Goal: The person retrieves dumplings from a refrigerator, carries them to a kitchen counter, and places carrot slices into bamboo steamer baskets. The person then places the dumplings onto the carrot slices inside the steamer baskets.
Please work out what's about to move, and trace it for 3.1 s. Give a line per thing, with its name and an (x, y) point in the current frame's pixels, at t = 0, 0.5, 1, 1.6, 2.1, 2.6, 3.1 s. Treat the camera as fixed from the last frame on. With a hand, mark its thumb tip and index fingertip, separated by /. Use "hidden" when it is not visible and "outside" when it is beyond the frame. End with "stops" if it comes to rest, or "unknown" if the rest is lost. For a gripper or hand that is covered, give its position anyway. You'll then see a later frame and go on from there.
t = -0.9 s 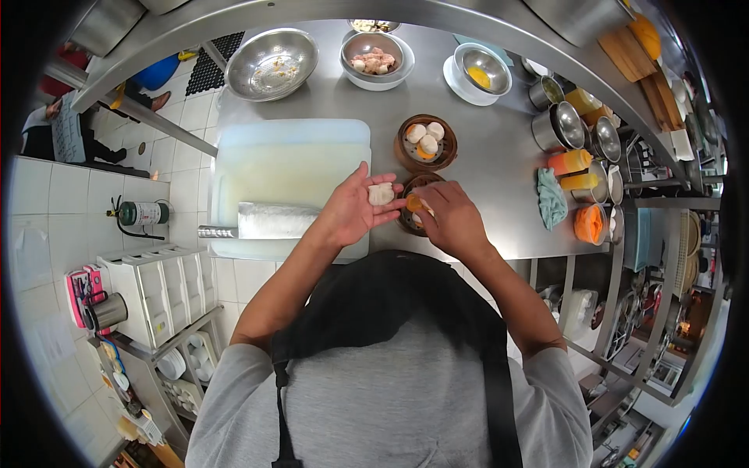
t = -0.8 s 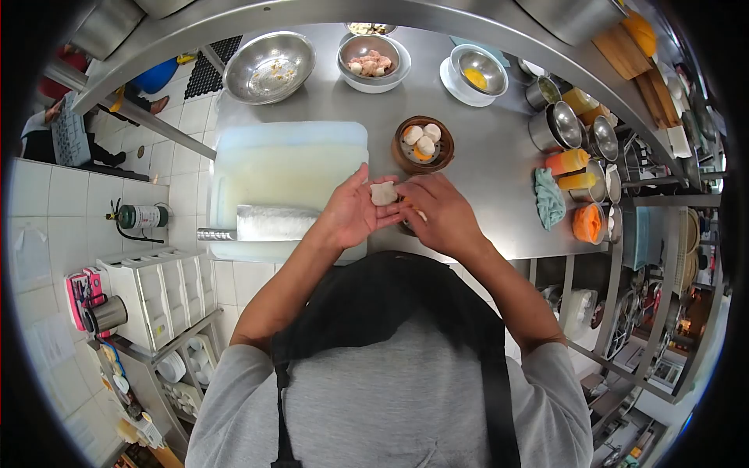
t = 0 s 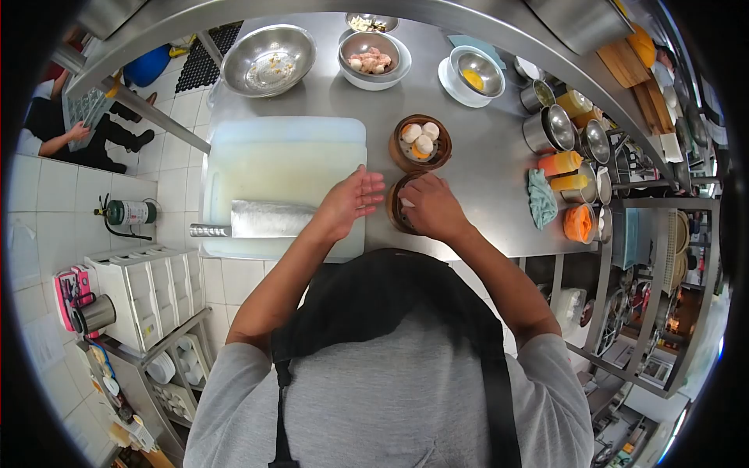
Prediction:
white dumpling: (402, 198) (411, 202) (421, 203) (431, 132) (431, 123) (473, 117) (512, 111)
bamboo steamer basket: (412, 204) (422, 204) (426, 206) (436, 138) (439, 127) (482, 123) (518, 118)
bamboo steamer basket: (420, 143) (420, 143) (420, 143) (416, 162) (422, 152) (460, 143) (498, 133)
left hand: (362, 166)/(381, 179) (401, 211)/(403, 190) (410, 209)/(415, 189) (406, 147)/(394, 144) (420, 137)/(412, 139) (468, 129)/(456, 132) (507, 118)/(499, 122)
right hand: (411, 205)/(406, 193) (444, 216)/(449, 199) (447, 214)/(451, 201) (462, 146)/(464, 144) (479, 202)/(479, 192) (532, 240)/(526, 235) (565, 223)/(567, 216)

